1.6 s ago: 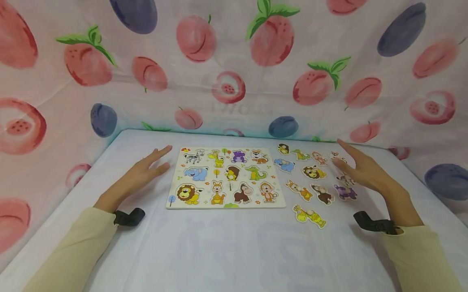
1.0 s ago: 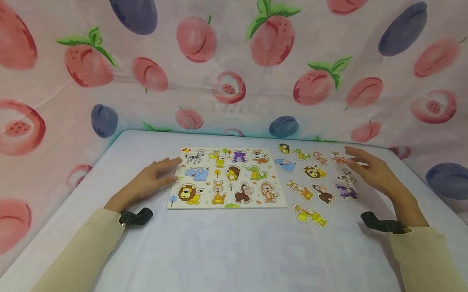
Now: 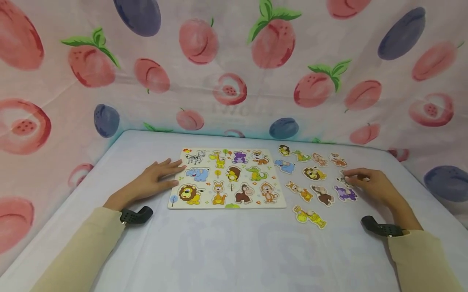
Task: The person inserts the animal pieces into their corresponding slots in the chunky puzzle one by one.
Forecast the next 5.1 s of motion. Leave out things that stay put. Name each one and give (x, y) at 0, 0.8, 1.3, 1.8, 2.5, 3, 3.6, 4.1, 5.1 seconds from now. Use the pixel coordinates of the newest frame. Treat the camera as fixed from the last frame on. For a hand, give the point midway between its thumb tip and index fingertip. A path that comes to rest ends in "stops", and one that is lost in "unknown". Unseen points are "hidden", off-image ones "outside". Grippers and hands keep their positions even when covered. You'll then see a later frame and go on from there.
black-and-white zebra puzzle piece: (346, 179) (344, 180) (339, 176) (332, 170) (302, 155) (284, 150) (266, 147) (252, 146) (216, 148)
right hand: (345, 176) (344, 176) (340, 173) (332, 167) (304, 151) (287, 147) (268, 144) (255, 142) (218, 144)

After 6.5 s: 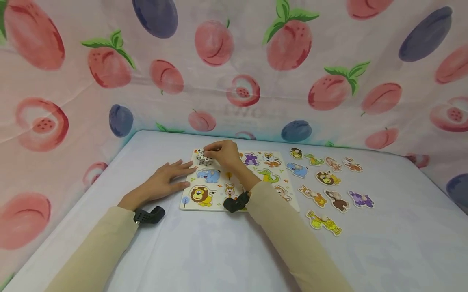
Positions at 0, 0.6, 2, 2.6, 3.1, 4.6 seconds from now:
right hand: (205, 151) (204, 154) (204, 156) (205, 157) (207, 157) (232, 139)

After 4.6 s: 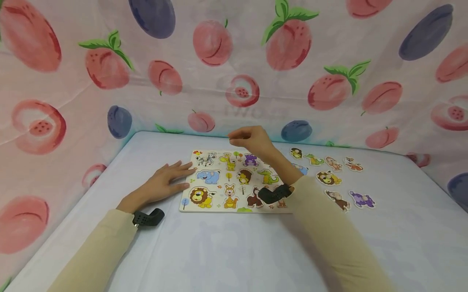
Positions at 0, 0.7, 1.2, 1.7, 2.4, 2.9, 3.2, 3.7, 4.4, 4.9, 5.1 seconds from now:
right hand: (231, 140) (268, 148) (290, 162) (308, 181) (319, 205) (324, 212) (325, 217) stops

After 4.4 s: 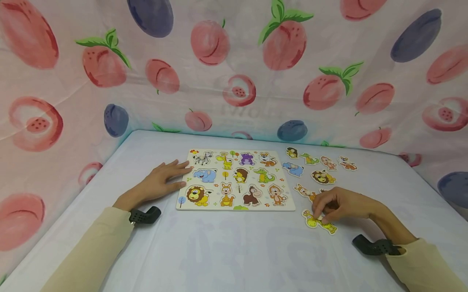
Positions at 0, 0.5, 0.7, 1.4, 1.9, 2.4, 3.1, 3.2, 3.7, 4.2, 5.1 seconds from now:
yellow giraffe puzzle piece: (320, 221) (318, 222) (318, 219) (314, 207) (305, 194) (293, 184) (279, 176) (276, 175) (266, 170) (254, 165) (236, 160)
right hand: (319, 219) (318, 218) (317, 216) (313, 201) (305, 191) (294, 182) (280, 173) (278, 172) (268, 167) (257, 161) (239, 156)

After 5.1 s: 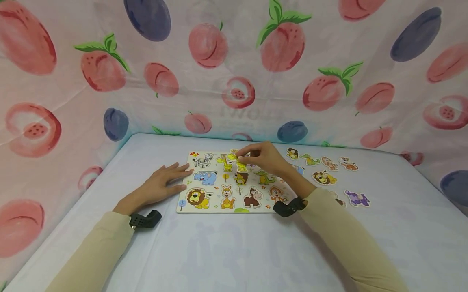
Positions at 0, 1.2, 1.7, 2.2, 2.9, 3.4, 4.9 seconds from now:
yellow giraffe puzzle piece: (236, 162) (225, 161) stops
right hand: (239, 158) (226, 157) stops

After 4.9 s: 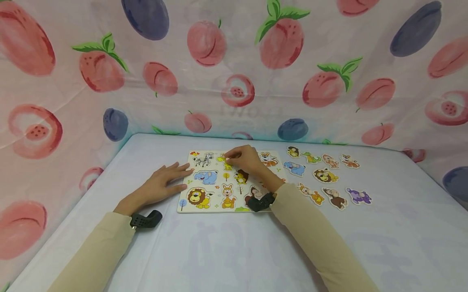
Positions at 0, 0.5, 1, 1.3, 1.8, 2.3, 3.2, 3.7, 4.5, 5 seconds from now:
right hand: (226, 159) (227, 159) (234, 152) (239, 151) (256, 152) (279, 155) (322, 160) (345, 169) (361, 187) (360, 192)

